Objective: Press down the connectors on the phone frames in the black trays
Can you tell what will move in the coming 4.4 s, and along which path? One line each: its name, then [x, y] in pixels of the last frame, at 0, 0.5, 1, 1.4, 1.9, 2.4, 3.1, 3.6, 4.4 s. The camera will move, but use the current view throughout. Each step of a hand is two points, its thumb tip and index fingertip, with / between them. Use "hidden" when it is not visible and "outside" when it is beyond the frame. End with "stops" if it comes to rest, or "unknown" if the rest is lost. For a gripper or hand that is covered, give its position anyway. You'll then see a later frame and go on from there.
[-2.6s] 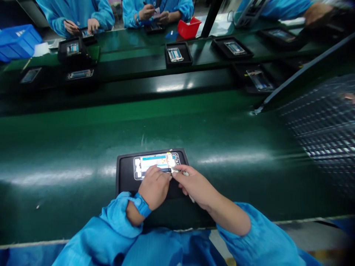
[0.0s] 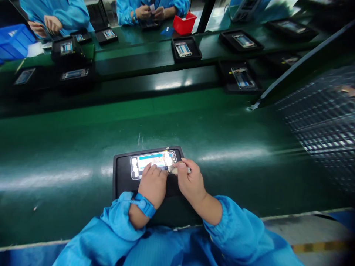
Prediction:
phone frame with blue strips: [154, 165] [154, 165] [153, 168] [154, 172] stops
cream pen-shaped pressing tool: [179, 171] [178, 169] [178, 169] [176, 169] [177, 169] [175, 164] [173, 159] [172, 157] [171, 156]
left hand: [164, 175]/[166, 173] [164, 173]/[165, 174] [152, 165]/[149, 159] [150, 168]/[148, 162] [162, 168]/[163, 166] [161, 168]/[161, 168] [160, 169]/[161, 166] stops
right hand: [180, 165]/[178, 161] [175, 161]/[172, 160] [179, 160]/[177, 158] [177, 160]/[177, 157] [177, 160]/[176, 158] [174, 150]/[173, 152] [172, 150]/[171, 147] [170, 150]/[167, 147] [165, 150]/[160, 151]

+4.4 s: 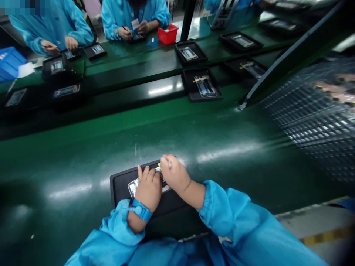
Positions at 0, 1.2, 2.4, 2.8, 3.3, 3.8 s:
black tray: [149, 190] [149, 190] [153, 184] [142, 189] [15, 184] [28, 171]
phone frame with blue strips: [151, 183] [151, 183] [149, 180] [147, 177] [6, 179] hidden
cream pen-shaped pressing tool: [168, 164] [168, 166] [167, 162] [187, 157] [183, 158] [179, 118]
left hand: [157, 177]/[159, 172] [159, 177]/[160, 175] [129, 166]/[128, 161] [114, 171]/[116, 169] [46, 194]/[46, 203] [103, 165]/[99, 165]
right hand: [161, 159]/[157, 159] [167, 157]/[168, 152] [169, 150]/[167, 146] [190, 142]/[192, 145] [182, 144]/[183, 147] [175, 116]/[175, 114]

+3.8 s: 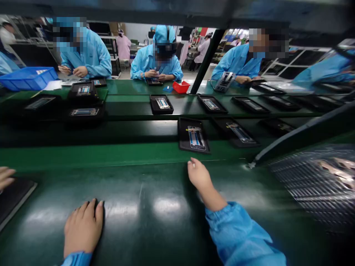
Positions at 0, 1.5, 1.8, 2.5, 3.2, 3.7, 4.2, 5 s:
black tray: [194, 136] [166, 250] outside outside outside stops
phone frame with blue strips: [196, 137] outside outside [157, 245] [160, 248] stops
cream pen-shaped pressing tool: [193, 164] hidden hidden hidden outside outside outside outside
right hand: [190, 162]/[189, 159] [147, 256]/[156, 218] outside/[153, 222] [162, 225]/[162, 215] outside [185, 248]/[181, 236] [206, 254]/[203, 238] outside/[192, 257]

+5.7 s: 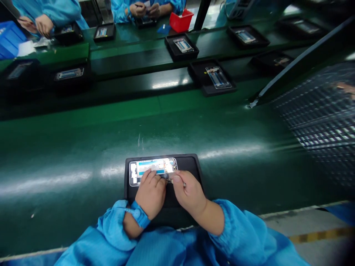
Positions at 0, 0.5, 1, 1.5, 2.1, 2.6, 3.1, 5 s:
cream pen-shaped pressing tool: [179, 182] [178, 179] [181, 178] [178, 179] [176, 182] [180, 176] hidden [187, 153]
left hand: [163, 184]/[167, 182] [163, 182]/[166, 181] [165, 182]/[166, 181] [164, 182]/[166, 181] [163, 183]/[167, 181] [165, 181]/[166, 181] [153, 184]/[152, 178] [160, 168]/[163, 164]
right hand: [176, 176]/[169, 176] [174, 173]/[169, 174] [185, 171]/[185, 164] [181, 173]/[178, 168] [172, 175]/[167, 177] [186, 168]/[185, 163] [174, 171]/[175, 168] [182, 148]/[181, 145]

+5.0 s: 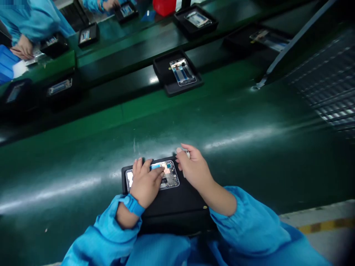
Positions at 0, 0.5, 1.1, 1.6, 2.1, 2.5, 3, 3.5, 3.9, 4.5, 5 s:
black tray: [165, 187] [165, 187] [165, 187] [165, 187] [165, 187] [158, 192] [110, 167] outside stops
phone frame with blue strips: [153, 177] [153, 177] [153, 177] [153, 177] [153, 177] [156, 179] [94, 170] outside stops
black tray: [178, 72] [178, 72] [178, 72] [178, 72] [178, 72] [178, 72] [178, 72] [178, 72] [131, 85] [134, 197] [147, 190]
phone frame with blue strips: [183, 72] [183, 72] [183, 72] [183, 72] [183, 72] [183, 72] [183, 72] [183, 72] [133, 85] [123, 222] [133, 186]
cream pen-shaped pressing tool: [186, 154] [177, 164] [170, 166] [169, 161] [171, 160] [174, 161] [179, 152] hidden hidden hidden hidden
left hand: [160, 173]/[163, 168] [160, 173]/[160, 170] [156, 174]/[161, 168] [157, 172]/[160, 168] [154, 165]/[156, 163] [132, 169]/[132, 166] [69, 188]/[77, 192] [100, 185]/[99, 180] [104, 180]/[106, 177] [131, 190]/[127, 180] [129, 196]/[127, 184]
right hand: [179, 150]/[179, 145] [181, 150]/[180, 143] [169, 161]/[164, 156] [170, 151]/[166, 150] [174, 147]/[173, 144] [176, 144]/[176, 144] [176, 136]/[180, 138] [166, 105]/[170, 103] [162, 105]/[164, 107] [146, 177]/[143, 165] [145, 159]/[153, 155]

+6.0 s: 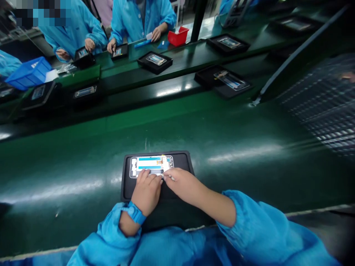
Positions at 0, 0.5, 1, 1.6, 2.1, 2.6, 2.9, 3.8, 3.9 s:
cream pen-shaped pressing tool: [170, 177] [178, 182] [179, 170] [176, 171] [171, 172] [176, 169] stops
left hand: [159, 182]/[162, 178] [160, 180]/[163, 179] [163, 178]/[165, 179] [164, 178]/[166, 179] [161, 180]/[166, 178] [160, 177]/[163, 178] [156, 174]/[158, 170] [159, 166]/[161, 167] [159, 165]/[160, 168]
right hand: [167, 176]/[161, 177] [169, 172]/[165, 169] [182, 158]/[180, 154] [179, 164]/[176, 159] [166, 168]/[161, 169] [178, 155]/[175, 154] stops

